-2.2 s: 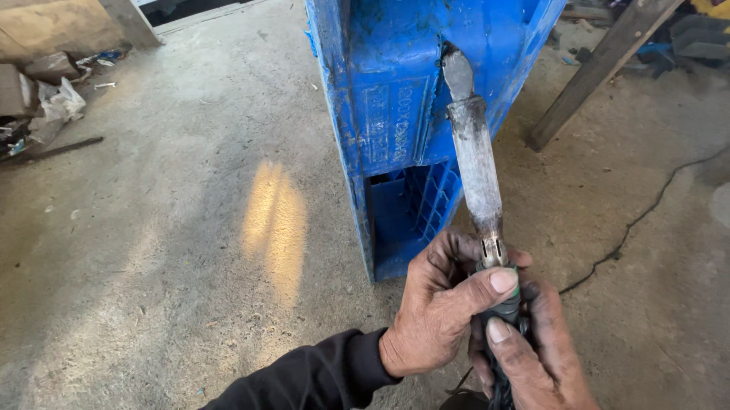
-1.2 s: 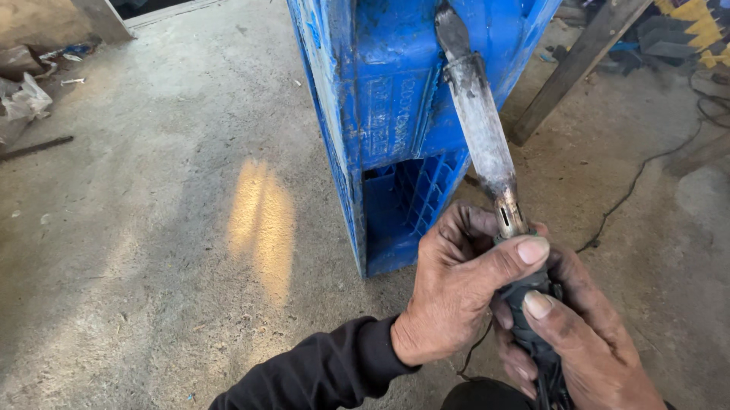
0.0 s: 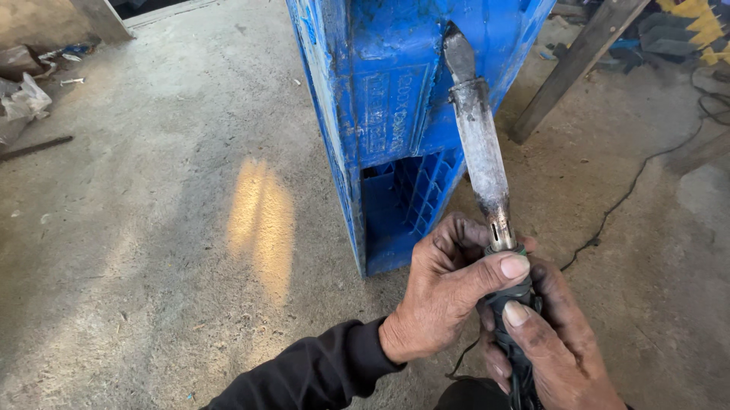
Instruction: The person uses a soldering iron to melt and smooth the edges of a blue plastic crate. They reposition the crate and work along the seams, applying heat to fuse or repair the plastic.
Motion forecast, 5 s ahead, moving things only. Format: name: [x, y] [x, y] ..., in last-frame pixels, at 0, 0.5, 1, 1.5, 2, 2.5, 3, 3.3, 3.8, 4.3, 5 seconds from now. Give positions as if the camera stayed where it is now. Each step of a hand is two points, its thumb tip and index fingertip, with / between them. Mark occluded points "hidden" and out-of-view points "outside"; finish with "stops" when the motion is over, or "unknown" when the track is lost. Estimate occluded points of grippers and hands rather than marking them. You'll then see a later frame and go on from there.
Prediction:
soldering iron with green and black handle: [494, 208] [475, 215] [481, 219] [485, 214] [491, 205] [486, 203] [462, 207] [460, 210] [461, 219] [453, 222] [453, 213]
left hand: [509, 259]/[494, 248] [485, 263]/[473, 249] [491, 273]/[477, 256] [496, 267]/[483, 252] [504, 257]/[491, 245] [504, 259]/[487, 248] [473, 258]/[457, 241] [470, 258]/[455, 245] [469, 264]/[457, 250] [458, 265]/[449, 252] [457, 255]/[448, 241]
right hand: [521, 307]/[507, 264] [495, 303]/[486, 248] [505, 310]/[485, 263] [509, 311]/[493, 263] [515, 300]/[501, 260] [519, 301]/[502, 243] [480, 284]/[457, 256] [476, 285]/[454, 255] [473, 290]/[456, 256] [466, 291]/[451, 257] [462, 280]/[448, 245]

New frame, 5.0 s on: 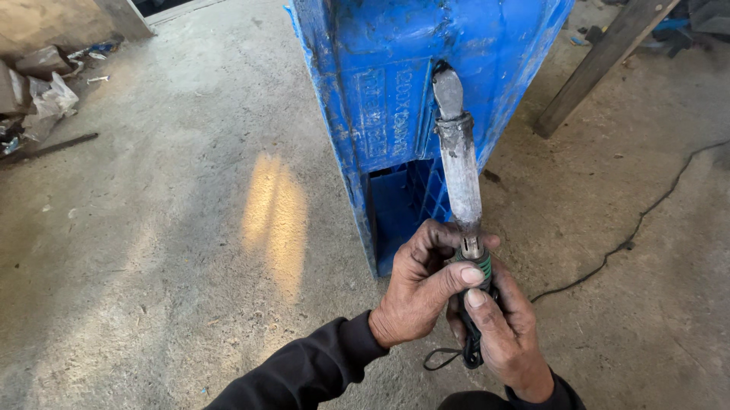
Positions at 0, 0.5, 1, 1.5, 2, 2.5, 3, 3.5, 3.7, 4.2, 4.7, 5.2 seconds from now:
soldering iron with green and black handle: [468, 220] [472, 213] [473, 209] [485, 212] [495, 210] [497, 210] [506, 233] [480, 221] [480, 225] [480, 239] [479, 221] [478, 240]
left hand: [470, 268]/[461, 251] [475, 266]/[465, 250] [476, 264]/[467, 247] [494, 268]/[480, 256] [505, 268]/[490, 255] [510, 268]/[496, 257] [513, 288]/[500, 273] [488, 274]/[476, 260] [488, 274]/[479, 260] [484, 288]/[485, 269] [483, 276]/[479, 259] [483, 288]/[477, 272]
right hand: [476, 292]/[462, 253] [484, 292]/[466, 254] [484, 291]/[469, 252] [500, 299]/[476, 256] [515, 301]/[499, 256] [520, 301]/[505, 258] [515, 315]/[497, 270] [497, 297]/[474, 263] [495, 300]/[473, 264] [486, 310]/[476, 274] [486, 299]/[477, 259] [490, 311]/[472, 279]

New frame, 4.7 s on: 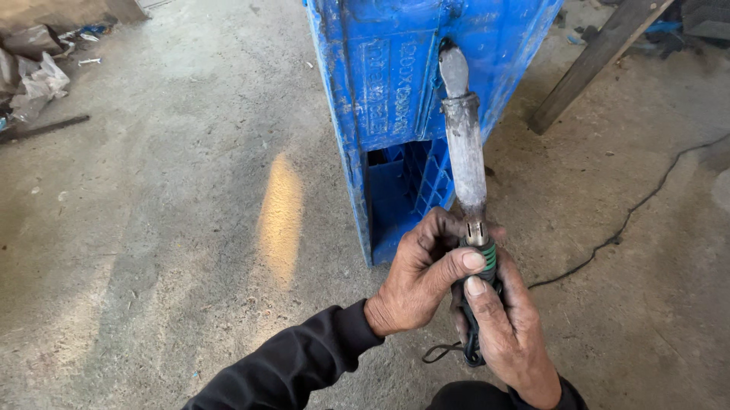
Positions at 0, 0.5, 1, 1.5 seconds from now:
soldering iron with green and black handle: [473, 207] [471, 226] [469, 225] [466, 218]
right hand: [478, 282]/[470, 245] [481, 295]/[465, 265] [474, 296]/[463, 264] [472, 291]/[462, 255]

